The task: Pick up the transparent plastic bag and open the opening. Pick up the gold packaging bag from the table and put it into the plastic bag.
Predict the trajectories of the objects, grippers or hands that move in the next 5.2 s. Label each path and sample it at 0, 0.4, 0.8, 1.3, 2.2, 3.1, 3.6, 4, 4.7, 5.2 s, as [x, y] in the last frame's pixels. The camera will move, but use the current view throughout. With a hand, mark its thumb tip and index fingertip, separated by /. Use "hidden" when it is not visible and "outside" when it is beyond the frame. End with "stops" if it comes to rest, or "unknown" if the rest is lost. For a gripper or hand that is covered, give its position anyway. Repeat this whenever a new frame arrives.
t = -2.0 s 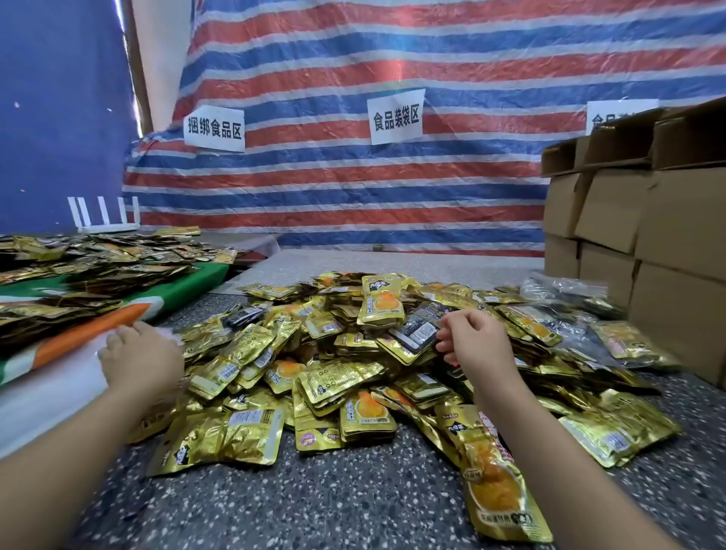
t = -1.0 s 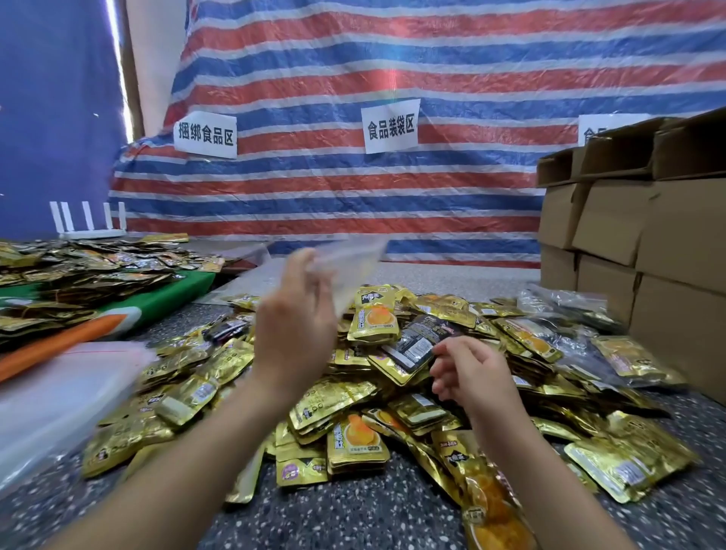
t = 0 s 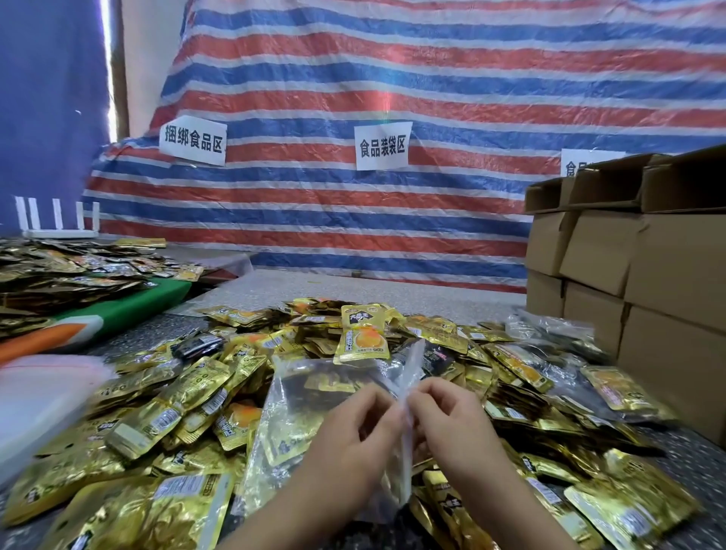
transparent zip plastic bag: [323, 425] [325, 422] [324, 416] [362, 416] [379, 423] [349, 449] [357, 479] [349, 494] [358, 497] [354, 500]
bundle of gold snack packets: [363, 333] [363, 333] [363, 333] [363, 333] [363, 333] [360, 325] [405, 329] [405, 370] [412, 382] [415, 380]
left hand: [409, 410]/[399, 430] [403, 424]/[387, 438] [406, 425]/[383, 445] [364, 386]/[374, 354] [368, 381]/[359, 398] [335, 368]/[318, 405] [344, 370]/[318, 414] [353, 373]/[324, 418] [359, 396]/[351, 428] [368, 392]/[357, 430]
right hand: [408, 398]/[403, 419] [393, 392]/[379, 413] [390, 397]/[380, 413] [442, 386]/[439, 404] [488, 337]/[466, 403] [350, 323]/[369, 331] [408, 320]/[404, 318] [408, 368]/[406, 351] [419, 372]/[410, 361] [415, 367]/[411, 361]

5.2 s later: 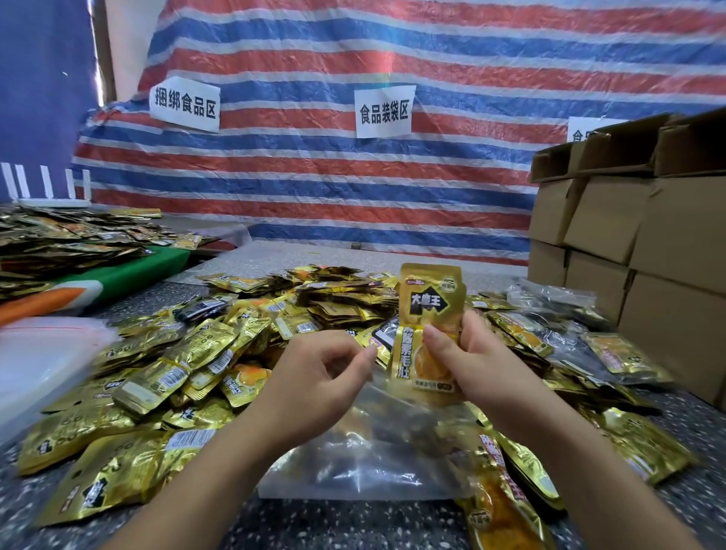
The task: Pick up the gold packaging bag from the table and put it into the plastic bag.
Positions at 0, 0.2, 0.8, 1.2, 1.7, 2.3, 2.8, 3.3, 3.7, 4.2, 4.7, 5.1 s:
transparent zip plastic bag: [369, 445] [365, 447] [366, 426] [368, 423] [360, 417] [360, 419] [363, 420] [359, 413] [362, 414] [362, 428] [355, 439] [354, 444]
bundle of gold snack packets: [428, 332] [414, 341] [435, 322] [443, 316] [440, 321] [434, 326] [438, 322] [451, 309] [443, 318] [421, 330] [411, 353] [402, 389]
left hand: [377, 347]/[366, 384] [373, 346]/[367, 378] [385, 364]/[386, 361] [368, 337]/[379, 351] [364, 328]/[375, 345] [368, 331]/[378, 352] [374, 337]/[385, 357] [373, 338]/[381, 320] [375, 331]/[378, 315] [374, 336]/[395, 339] [369, 328]/[397, 359] [379, 333]/[395, 365]
right hand: [424, 323]/[419, 320] [417, 342]/[411, 325] [433, 321]/[429, 308] [445, 324]/[435, 294] [441, 326]/[428, 299] [441, 323]/[433, 309] [445, 325]/[435, 308] [458, 312]/[444, 290] [444, 319]/[436, 300] [424, 331]/[419, 320] [411, 346]/[403, 338] [404, 383]/[410, 390]

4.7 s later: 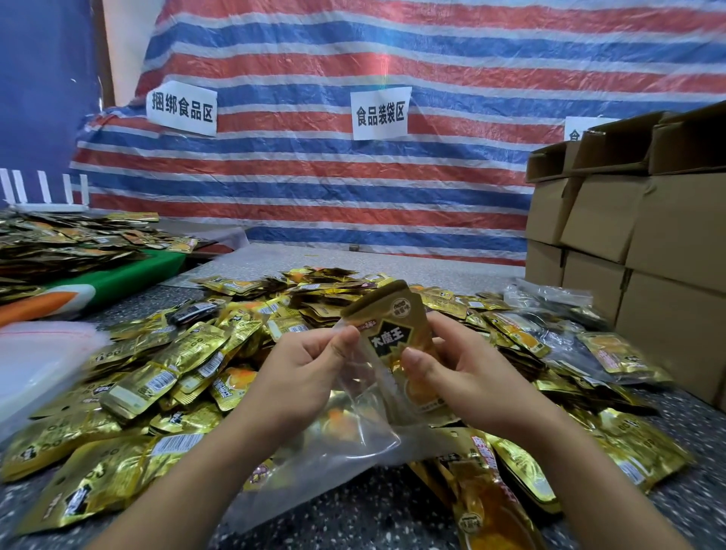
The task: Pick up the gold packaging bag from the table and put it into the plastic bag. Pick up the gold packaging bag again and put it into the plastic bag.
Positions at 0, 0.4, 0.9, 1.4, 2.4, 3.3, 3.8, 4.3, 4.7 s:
transparent zip plastic bag: [340, 442] [340, 447] [340, 435] [340, 431] [357, 432] [354, 431] [353, 430] [352, 432] [356, 435]
bundle of gold snack packets: [399, 354] [390, 391] [380, 360] [351, 456] [347, 494] stops
bundle of gold snack packets with dark back: [379, 335] [379, 335] [379, 335] [379, 335] [379, 335] [379, 335] [394, 322] [459, 245] [458, 273]
left hand: [355, 329]/[384, 360] [365, 334]/[382, 367] [340, 315]/[357, 338] [335, 310]/[361, 323] [334, 326]/[350, 339] [337, 327]/[349, 343] [336, 325]/[350, 346] [340, 329]/[349, 349] [346, 336]/[349, 346]
right hand: [398, 347]/[391, 339] [393, 385]/[399, 392] [404, 356]/[398, 346] [405, 343]/[405, 361] [471, 310]/[461, 300] [424, 346]/[391, 311] [406, 336]/[393, 305] [464, 253]/[455, 248] [467, 280]/[448, 269]

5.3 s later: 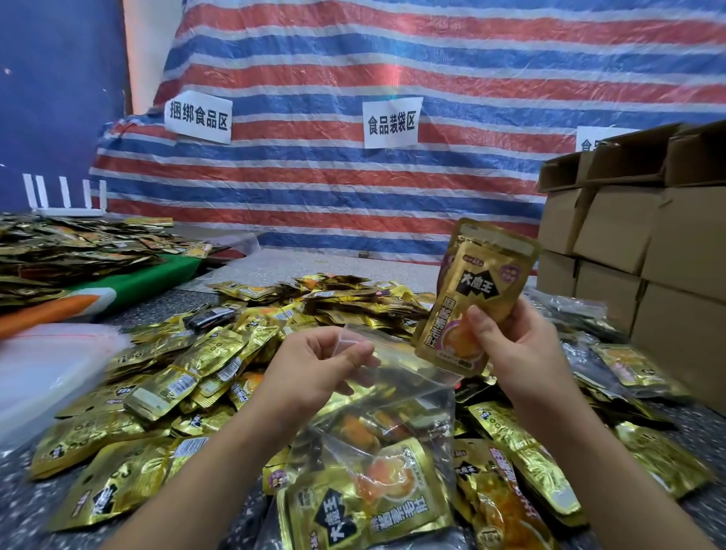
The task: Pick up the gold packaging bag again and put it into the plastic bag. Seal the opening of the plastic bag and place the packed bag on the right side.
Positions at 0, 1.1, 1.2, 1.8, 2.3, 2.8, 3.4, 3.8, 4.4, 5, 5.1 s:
transparent zip plastic bag: [369, 445] [366, 453] [369, 454] [366, 459] [361, 450] [370, 435] [390, 427] [383, 441] [392, 445] stops
bundle of gold snack packets: [363, 499] [366, 505] [369, 506] [362, 514] [347, 508] [350, 497] [388, 503] [381, 513] [387, 519] [382, 514] [384, 514]
bundle of gold snack packets with dark back: [476, 298] [417, 367] [422, 373] [412, 391] [390, 402] [383, 402] [390, 417] [385, 427] [387, 432] [377, 430] [377, 429]
left hand: [367, 346]/[373, 356] [373, 337]/[391, 356] [373, 336]/[392, 355] [381, 344]/[391, 370] [359, 322]/[365, 351] [333, 300]/[356, 332] [348, 320]/[371, 339] [335, 319]/[357, 337] [335, 324]/[349, 330] [336, 318]/[350, 324] [337, 319]/[352, 326]
right hand: [474, 309]/[465, 293] [415, 354]/[405, 353] [420, 359]/[408, 359] [405, 369]/[411, 370] [400, 366]/[391, 357] [412, 328]/[432, 297] [440, 333]/[441, 331] [443, 330]/[443, 326] [426, 340]/[429, 316] [345, 326]/[354, 318] [342, 329]/[362, 340]

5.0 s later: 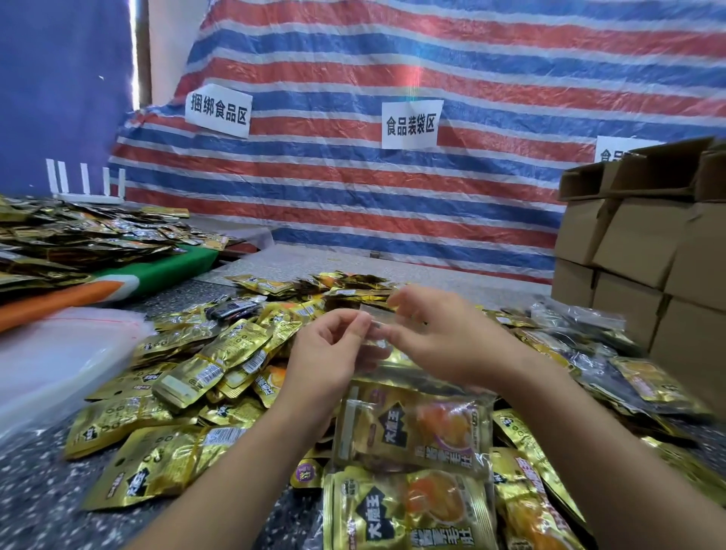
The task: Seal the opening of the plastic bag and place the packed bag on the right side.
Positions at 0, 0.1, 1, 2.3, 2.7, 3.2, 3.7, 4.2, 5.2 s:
transparent zip plastic bag: [414, 442] [416, 443] [408, 445] [412, 445] [410, 446] [409, 443] [419, 443] [425, 443] [640, 345]
bundle of gold snack packets: [408, 513] [410, 512] [406, 512] [410, 514] [410, 515] [405, 515] [411, 516] [412, 515] [584, 319]
bundle of gold snack packets with dark back: [414, 429] [414, 428] [408, 428] [412, 430] [412, 431] [406, 432] [413, 432] [419, 430] [638, 344]
left hand: [365, 316]/[379, 323] [366, 317]/[380, 325] [364, 318]/[382, 329] [376, 324]/[384, 336] [368, 319]/[378, 326] [361, 315]/[372, 317] [359, 316]/[371, 320] [361, 317]/[372, 318] [333, 295]/[352, 307]
right hand: [375, 325]/[383, 317] [372, 327]/[390, 339] [367, 325]/[379, 337] [379, 326]/[379, 341] [386, 327]/[396, 346] [443, 349]/[457, 368] [470, 355]/[480, 373] [475, 351]/[479, 368] [633, 351]/[627, 351]

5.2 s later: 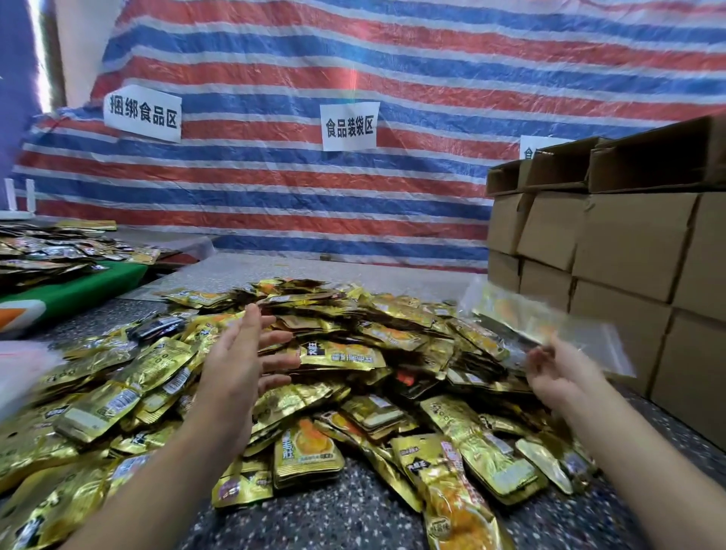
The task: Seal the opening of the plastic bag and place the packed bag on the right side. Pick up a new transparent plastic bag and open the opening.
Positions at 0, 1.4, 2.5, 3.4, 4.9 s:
transparent zip plastic bag: [542, 325] [534, 368] stops
bundle of gold snack packets: [499, 306] [493, 344] [493, 344] [493, 344] hidden
bundle of gold snack packets with dark back: [542, 324] [526, 357] [526, 357] [526, 357] hidden
transparent zip plastic bag: [18, 374] [18, 374] outside [195, 334] [375, 362]
left hand: [251, 305]/[277, 315] [297, 326]/[315, 385] outside [233, 268]/[244, 244] [400, 384]/[410, 383]
right hand: [542, 331]/[537, 331] [430, 354]/[443, 397] [407, 364]/[433, 413] [409, 364]/[433, 414] [445, 345]/[435, 360]

